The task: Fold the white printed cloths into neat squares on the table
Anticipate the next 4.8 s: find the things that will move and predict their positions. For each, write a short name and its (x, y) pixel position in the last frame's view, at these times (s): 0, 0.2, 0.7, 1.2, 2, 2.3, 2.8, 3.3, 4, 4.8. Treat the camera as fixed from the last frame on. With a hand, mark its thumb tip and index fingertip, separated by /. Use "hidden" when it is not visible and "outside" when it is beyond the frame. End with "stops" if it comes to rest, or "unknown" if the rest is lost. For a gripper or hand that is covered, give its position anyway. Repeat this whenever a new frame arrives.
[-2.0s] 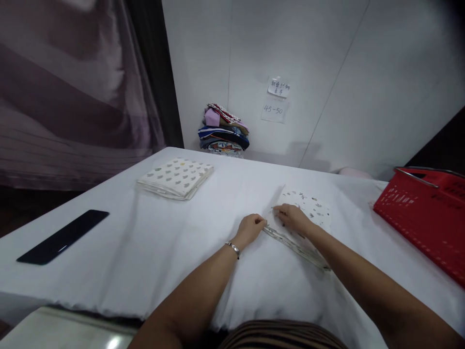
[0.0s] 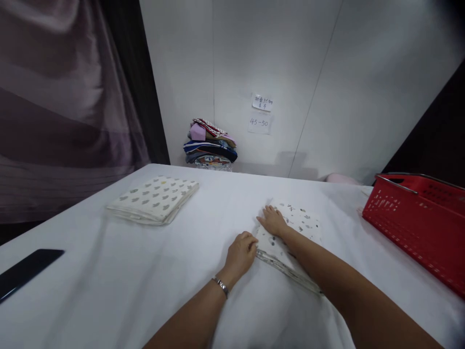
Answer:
white folded cloth with small scattered prints: (289, 240) (290, 241) (288, 240) (291, 240) (293, 239) (292, 230) (292, 230) (293, 233) (290, 228) (286, 234)
left hand: (253, 245)/(260, 244) (253, 246)/(260, 244) (253, 246)/(260, 244) (253, 244)/(260, 244) (254, 244)/(260, 244) (260, 246)/(265, 247) (264, 250)/(265, 246) (261, 244)/(263, 250) (260, 246)/(263, 247) (258, 247)/(262, 249)
right hand: (258, 217)/(263, 210) (258, 215)/(261, 208) (262, 210)/(266, 205) (279, 211)/(283, 204) (311, 233)/(319, 222) (309, 222)/(313, 210) (289, 258)/(282, 251) (276, 259)/(267, 251) (265, 239)/(259, 229) (261, 207)/(261, 201)

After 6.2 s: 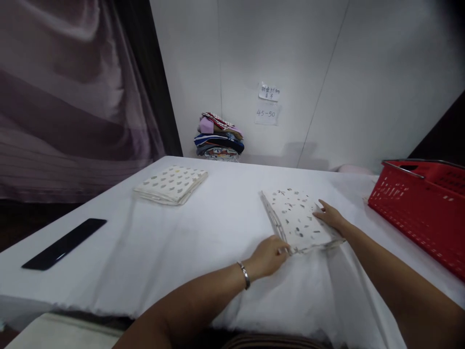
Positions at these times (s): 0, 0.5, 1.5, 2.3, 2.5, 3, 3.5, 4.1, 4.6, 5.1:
white folded cloth with small scattered prints: (299, 219) (300, 218) (301, 217) (275, 220) stops
left hand: (283, 250)/(288, 247) (268, 228)/(271, 230) (260, 198)/(268, 196) (233, 223)/(233, 215) (240, 220)/(236, 224) (240, 217)/(238, 219) (239, 220)/(236, 221) (247, 220)/(251, 221) stops

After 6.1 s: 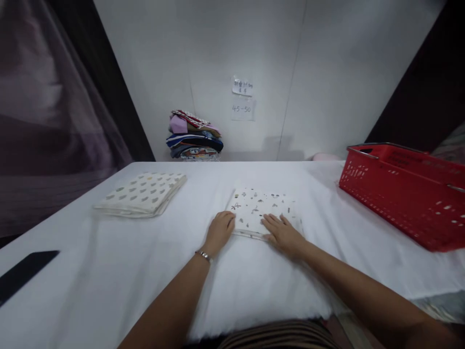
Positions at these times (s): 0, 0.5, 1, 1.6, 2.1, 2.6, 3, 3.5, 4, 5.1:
white folded cloth with small scattered prints: (264, 213) (263, 214) (265, 215) (267, 214) (273, 217) (272, 214) stops
left hand: (233, 220)/(237, 218) (232, 219)/(237, 217) (233, 219)/(237, 217) (231, 217)/(232, 212) (245, 225)/(243, 230) (252, 239)/(252, 233) (251, 240)/(252, 233) (247, 239)/(248, 237) (247, 245)/(251, 234) (253, 250)/(256, 236)
right hand: (262, 234)/(259, 219) (280, 224)/(280, 213) (285, 208)/(287, 200) (301, 229)/(306, 220) (313, 221)/(315, 210) (320, 230)/(314, 224) (321, 231)/(312, 224) (320, 231)/(310, 225) (317, 237)/(306, 226) (302, 228)/(293, 215)

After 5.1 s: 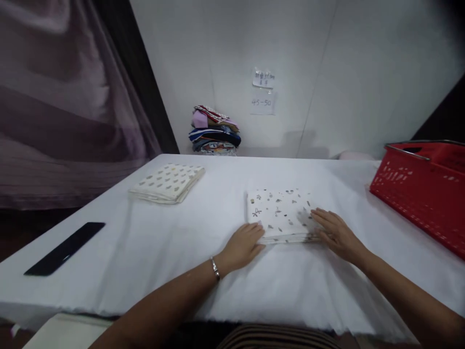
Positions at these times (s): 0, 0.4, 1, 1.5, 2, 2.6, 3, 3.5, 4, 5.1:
white folded cloth with small scattered prints: (282, 214) (282, 215) (287, 216) (271, 206) (268, 203) (273, 201) stops
left hand: (262, 246)/(267, 233) (249, 217)/(252, 212) (254, 194)/(249, 196) (244, 181)/(237, 179) (249, 204)/(248, 196) (240, 216)/(242, 215) (243, 223)/(246, 220) (248, 225)/(249, 220) (248, 220)/(249, 219) (262, 220)/(260, 223)
right hand: (318, 232)/(309, 216) (305, 224)/(299, 214) (300, 197)/(303, 191) (288, 190)/(290, 183) (282, 207)/(281, 198) (263, 220)/(256, 211) (267, 222)/(258, 214) (269, 222)/(260, 215) (270, 223)/(262, 214) (274, 219)/(264, 212)

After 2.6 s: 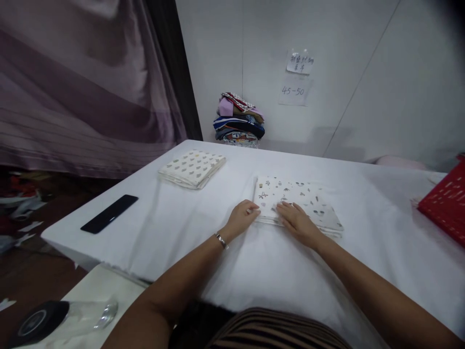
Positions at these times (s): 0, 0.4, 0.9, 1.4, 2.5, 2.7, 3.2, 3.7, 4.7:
left hand: (258, 211)/(260, 211) (260, 219)/(263, 217) (265, 222)/(267, 217) (265, 217)/(266, 216) (280, 220)/(278, 222) (279, 219)/(278, 222) (277, 222)/(278, 224) (278, 224)/(279, 223) (274, 225)/(280, 219)
right hand: (282, 220)/(274, 210) (285, 223)/(276, 213) (287, 224)/(278, 214) (288, 225)/(281, 213) (293, 221)/(283, 212) (292, 221)/(283, 212) (291, 226)/(283, 214) stops

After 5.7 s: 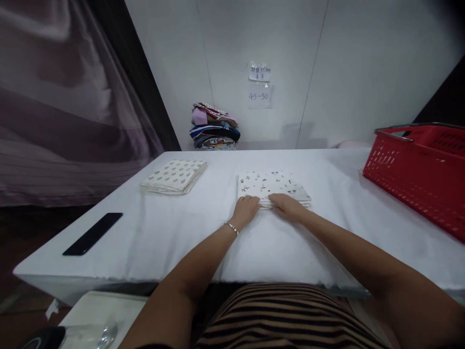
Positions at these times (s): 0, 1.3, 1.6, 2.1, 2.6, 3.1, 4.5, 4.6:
left hand: (260, 206)/(259, 203) (260, 201)/(257, 201) (260, 203)/(258, 201) (260, 205)/(260, 200) (260, 202)/(258, 201) (260, 205)/(260, 198) (250, 206)/(258, 200) (251, 206)/(256, 199)
right hand: (275, 207)/(267, 198) (283, 206)/(276, 197) (287, 205)/(277, 197) (291, 206)/(280, 196) (279, 206)/(274, 194) (294, 204)/(282, 195) (300, 204)/(292, 197) (300, 204)/(292, 197)

